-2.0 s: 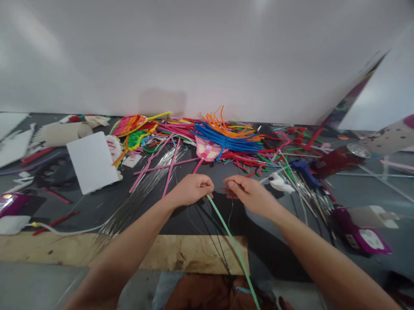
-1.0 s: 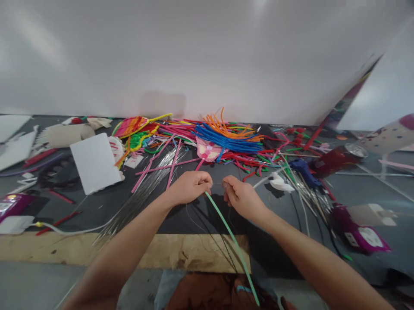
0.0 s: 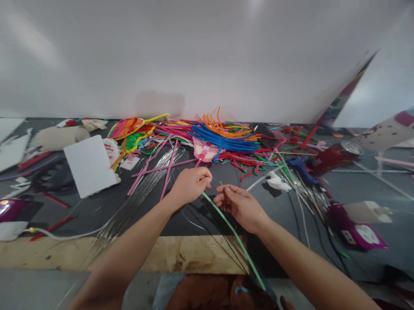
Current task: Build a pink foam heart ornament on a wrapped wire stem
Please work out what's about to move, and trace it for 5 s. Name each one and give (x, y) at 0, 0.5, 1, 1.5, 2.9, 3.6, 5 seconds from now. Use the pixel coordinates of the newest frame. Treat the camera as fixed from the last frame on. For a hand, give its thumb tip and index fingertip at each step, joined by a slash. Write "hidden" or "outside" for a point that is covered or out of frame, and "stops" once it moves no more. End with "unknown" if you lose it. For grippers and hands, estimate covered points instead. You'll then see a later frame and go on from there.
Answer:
left hand: (210, 180)/(211, 182) (211, 183)/(212, 188) (212, 187)/(213, 193) (214, 184)/(214, 190) (219, 199)/(215, 202) (222, 194)/(219, 198) (223, 201)/(220, 206)
right hand: (224, 186)/(219, 190) (218, 191)/(214, 195) (221, 195)/(215, 201) (230, 204)/(221, 202) (228, 220)/(226, 219) (224, 219)/(228, 216) (225, 211)/(227, 216)

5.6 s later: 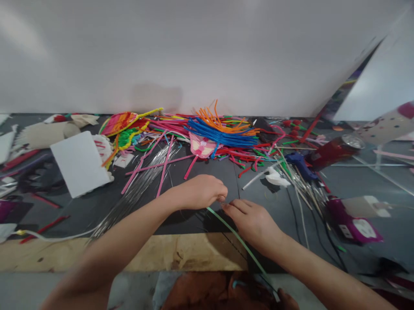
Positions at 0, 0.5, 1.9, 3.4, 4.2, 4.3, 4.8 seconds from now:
wire heart frame with green pipe cleaner: (217, 215) (218, 215) (218, 212) (223, 208) (225, 203) stops
right hand: (233, 213)/(221, 209) (232, 217)/(224, 214) (222, 207)/(222, 218) (236, 216)/(233, 208) (237, 206)/(233, 211) (237, 205)/(234, 210) (237, 202)/(235, 209)

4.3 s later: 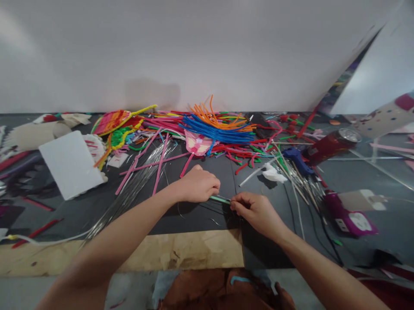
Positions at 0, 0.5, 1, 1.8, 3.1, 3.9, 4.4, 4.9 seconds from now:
left hand: (216, 189)/(212, 195) (221, 193)/(217, 197) (220, 193)/(218, 199) (221, 196)/(218, 202) (220, 193)/(218, 199) (220, 194)/(219, 199) (216, 195)/(214, 200) (223, 196)/(222, 194)
right hand: (234, 203)/(231, 207) (234, 199)/(232, 206) (239, 200)/(235, 205) (230, 202)/(232, 209) (230, 204)/(230, 203) (235, 216)/(231, 218) (227, 221)/(223, 223) (226, 221)/(223, 224)

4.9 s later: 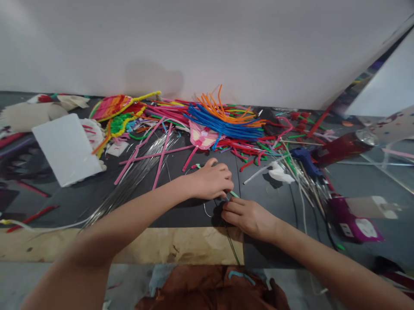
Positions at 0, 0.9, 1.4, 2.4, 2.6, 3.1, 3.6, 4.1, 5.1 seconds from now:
wire heart frame with green pipe cleaner: (226, 195) (215, 192) (215, 193) (210, 194) (208, 196) stops
left hand: (225, 193)/(225, 191) (221, 237)/(225, 237) (226, 232)/(225, 240) (222, 234)/(219, 222) (222, 230)/(218, 227) (218, 228)/(213, 229) (216, 227)/(213, 228) (224, 246)/(218, 239) (216, 224)/(212, 225)
right hand: (228, 219)/(224, 221) (227, 219)/(226, 223) (226, 220)/(227, 223) (223, 222)/(219, 223) (221, 227)/(219, 228) (219, 228)/(217, 230) (220, 225)/(217, 228) (221, 220)/(216, 224) (215, 228)/(213, 227)

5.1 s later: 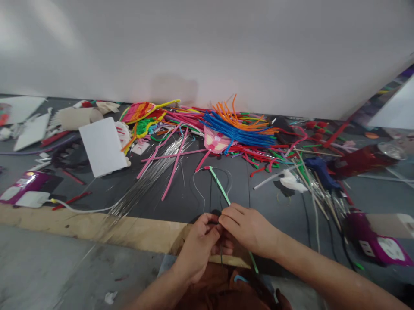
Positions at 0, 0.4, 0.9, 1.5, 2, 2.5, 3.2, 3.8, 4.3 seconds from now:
wire heart frame with green pipe cleaner: (217, 193) (217, 196) (225, 193) (239, 197) (246, 199) (229, 185) (232, 183) (217, 187) (228, 201)
left hand: (225, 221)/(221, 223) (222, 223)/(214, 225) (224, 230)/(215, 229) (229, 236)/(219, 235) (233, 236)/(225, 236) (224, 220)/(215, 220) (225, 216)/(218, 217) (213, 219)/(206, 218) (222, 238)/(215, 236)
right hand: (223, 226)/(222, 225) (235, 200)/(228, 199) (240, 165)/(236, 167) (247, 159)/(237, 165) (249, 169)/(242, 173) (247, 179)/(238, 184) (240, 183)/(240, 187) (243, 176)/(236, 178) (228, 176)/(229, 177)

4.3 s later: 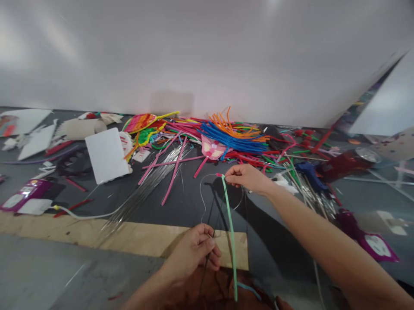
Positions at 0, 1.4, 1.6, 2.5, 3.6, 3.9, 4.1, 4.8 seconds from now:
wire heart frame with green pipe cleaner: (225, 204) (225, 201) (219, 200) (218, 198) (218, 192) (215, 187) (223, 187) (231, 185)
left hand: (220, 239)/(214, 238) (204, 228)/(212, 224) (205, 228)/(213, 225) (209, 231)/(211, 233) (219, 224)/(214, 226) (216, 217)/(211, 217) (221, 220)/(216, 220) (224, 214)/(219, 216)
right hand: (225, 180)/(227, 181) (240, 234)/(236, 238) (229, 228)/(226, 232) (221, 228)/(221, 230) (220, 222)/(220, 223) (237, 188)/(236, 185) (242, 177)/(237, 175) (247, 178)/(247, 182)

